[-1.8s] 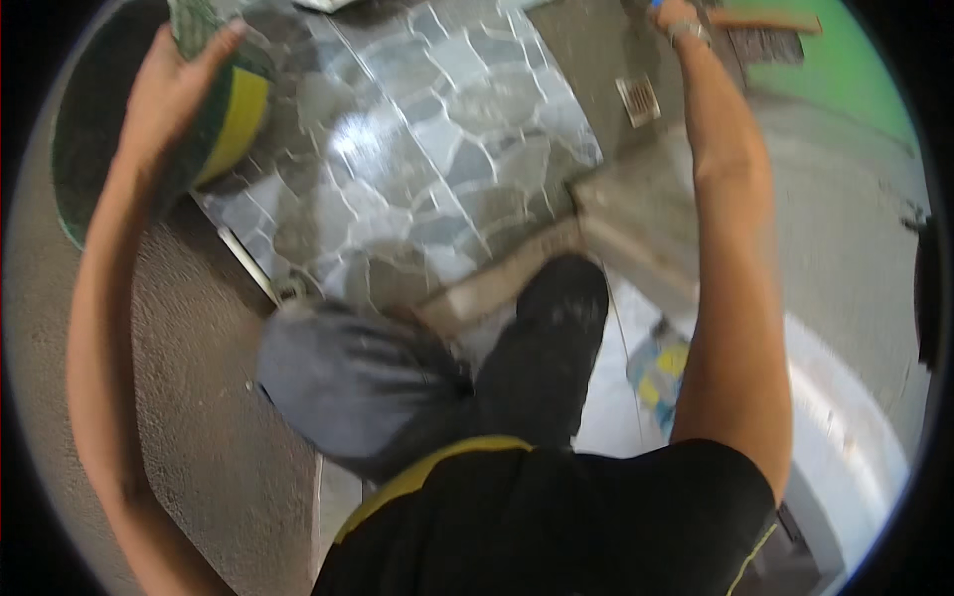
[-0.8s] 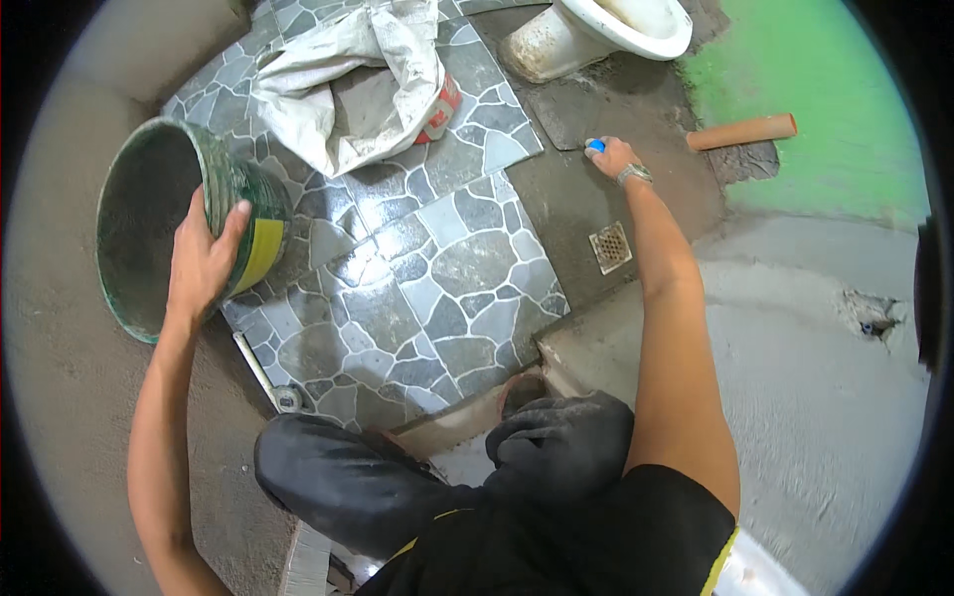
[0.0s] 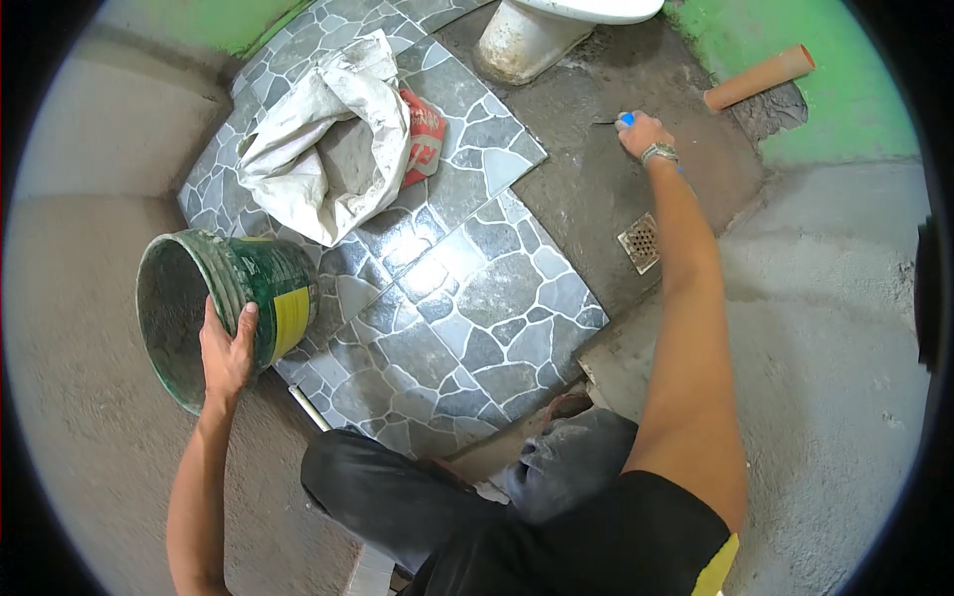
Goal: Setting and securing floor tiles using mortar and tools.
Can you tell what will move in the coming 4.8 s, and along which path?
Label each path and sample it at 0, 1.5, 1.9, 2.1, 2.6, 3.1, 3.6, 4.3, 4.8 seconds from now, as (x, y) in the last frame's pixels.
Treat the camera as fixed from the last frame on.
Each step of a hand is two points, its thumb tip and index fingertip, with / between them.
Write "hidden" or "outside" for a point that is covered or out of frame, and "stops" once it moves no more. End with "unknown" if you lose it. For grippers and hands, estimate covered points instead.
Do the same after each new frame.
blue-handled trowel: (617, 121) (638, 112) (607, 114) (591, 97) (599, 112) (607, 107) (611, 136) (637, 117) (582, 119)
right hand: (620, 128)/(634, 125) (636, 121)/(645, 119) (610, 98)/(611, 109) (592, 79)/(593, 91) (594, 113)/(605, 118) (597, 99)/(600, 110) (612, 146)/(622, 140) (631, 111)/(641, 117) (574, 112)/(585, 120)

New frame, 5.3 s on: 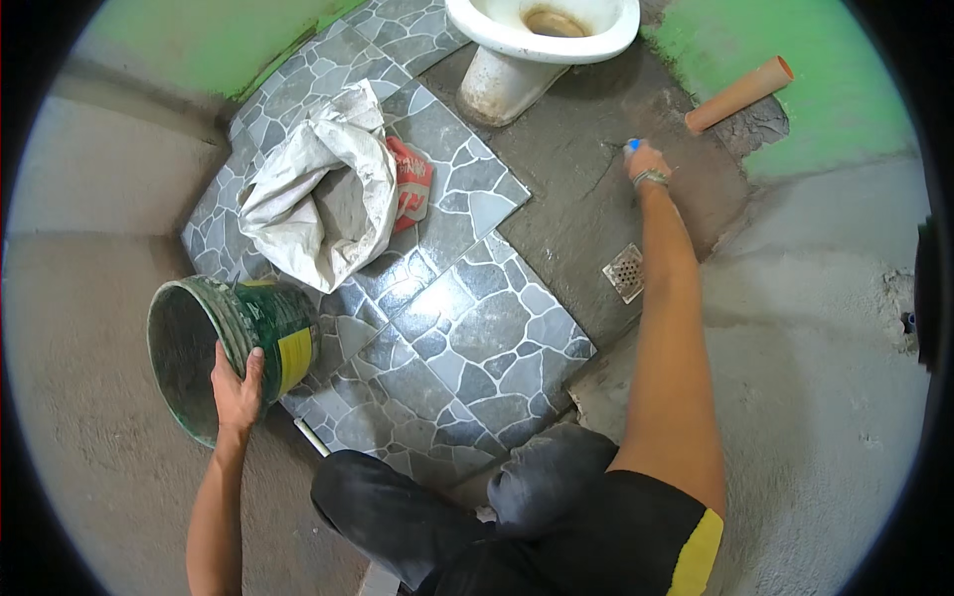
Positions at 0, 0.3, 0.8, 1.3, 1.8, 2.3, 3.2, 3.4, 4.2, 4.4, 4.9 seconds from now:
blue-handled trowel: (629, 145) (626, 170) (594, 191) (582, 181) (574, 157) (580, 153) (580, 173) (606, 141) (664, 144) (611, 152) (637, 173)
right hand: (625, 149)/(639, 151) (617, 164)/(630, 175) (594, 204)/(604, 194) (585, 190)/(591, 172) (577, 165)/(583, 153) (584, 162)/(589, 151) (588, 183)/(594, 171) (610, 151)/(618, 142) (652, 159)/(662, 159) (615, 163)/(625, 163) (629, 167)/(638, 174)

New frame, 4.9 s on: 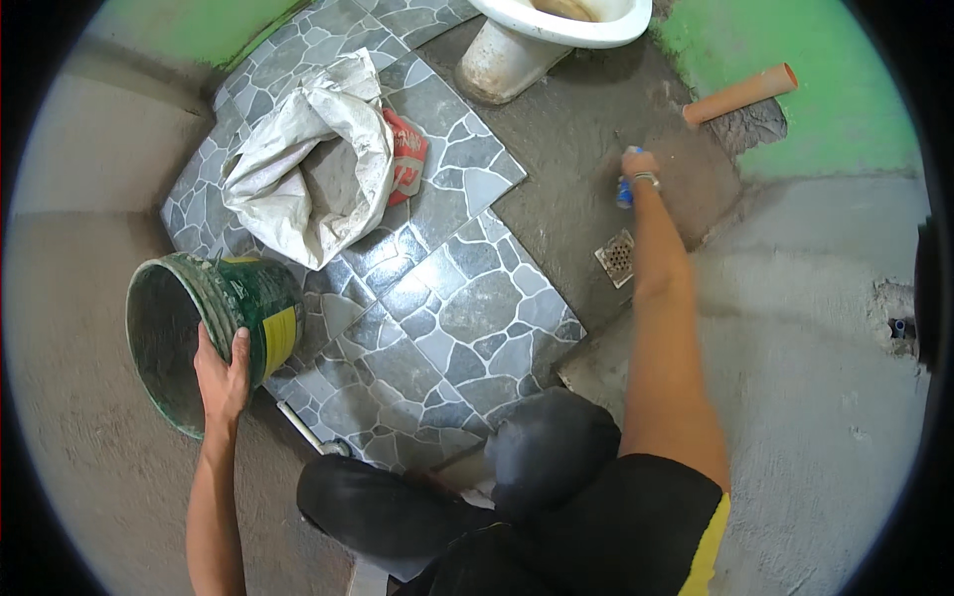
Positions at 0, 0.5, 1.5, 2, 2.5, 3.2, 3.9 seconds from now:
blue-handled trowel: (630, 159) (590, 182) (648, 170) (614, 210) (523, 516) (706, 521) hidden
left hand: (240, 329)/(218, 313) (241, 325)/(221, 307) (244, 322)/(224, 302) (254, 310)/(224, 291) (248, 285)/(231, 268) (240, 269)/(227, 244) (243, 286)/(232, 280)
right hand: (623, 153)/(631, 161) (588, 185)/(603, 188) (648, 155)/(668, 162) (607, 194)/(606, 208) (519, 545)/(550, 532) (701, 527)/(704, 529) (679, 505)/(693, 500)

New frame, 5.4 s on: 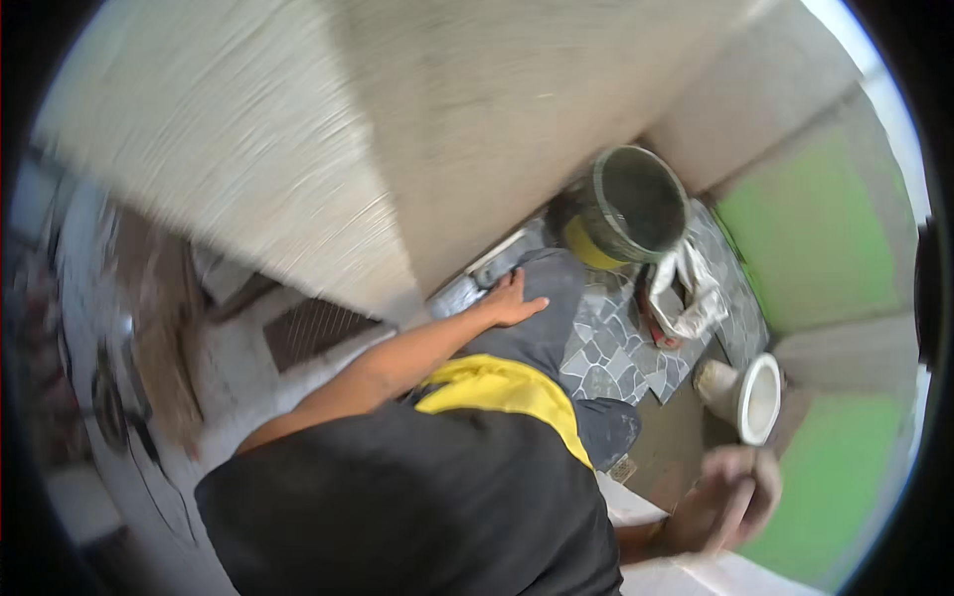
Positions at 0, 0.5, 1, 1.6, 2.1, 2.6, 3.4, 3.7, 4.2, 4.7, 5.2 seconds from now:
grey stone-pattern cut tile: (317, 331) (317, 331) (328, 323) (303, 330) (260, 390) (389, 396) (750, 366) (773, 370) (713, 362) (700, 372) (689, 430)
left hand: (543, 304)/(516, 270) (332, 350)/(329, 351) (298, 345)/(279, 359) (282, 338)/(285, 340) (228, 373)/(217, 355) (297, 392)/(274, 345) (663, 277)/(657, 261) (666, 302)/(650, 300) (680, 311)/(673, 299) (627, 347)/(631, 337) (669, 275)/(671, 235)
right hand: (747, 478)/(749, 449) outside unknown

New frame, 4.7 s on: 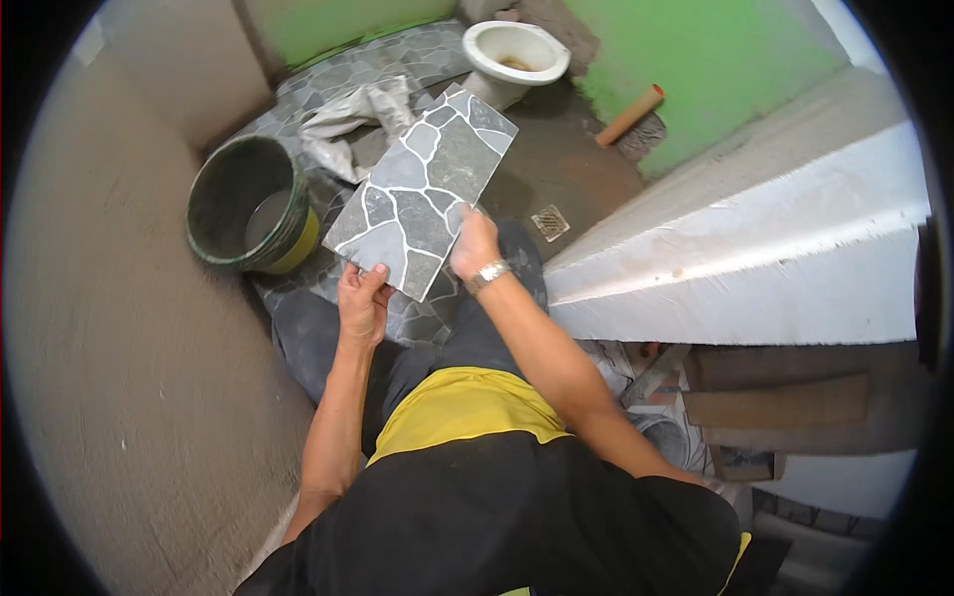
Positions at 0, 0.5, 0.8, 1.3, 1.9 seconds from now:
grey stone-pattern cut tile: (422, 189) (522, 168) (553, 165) (544, 152) (525, 137)
left hand: (381, 267)/(375, 252) (332, 165)/(292, 154) (322, 170)/(287, 154) (310, 176)/(282, 158) (302, 180)/(274, 159)
right hand: (465, 202)/(452, 202) (559, 163)/(562, 161) (584, 167)/(583, 167) (565, 164)/(564, 168) (542, 145)/(546, 155)

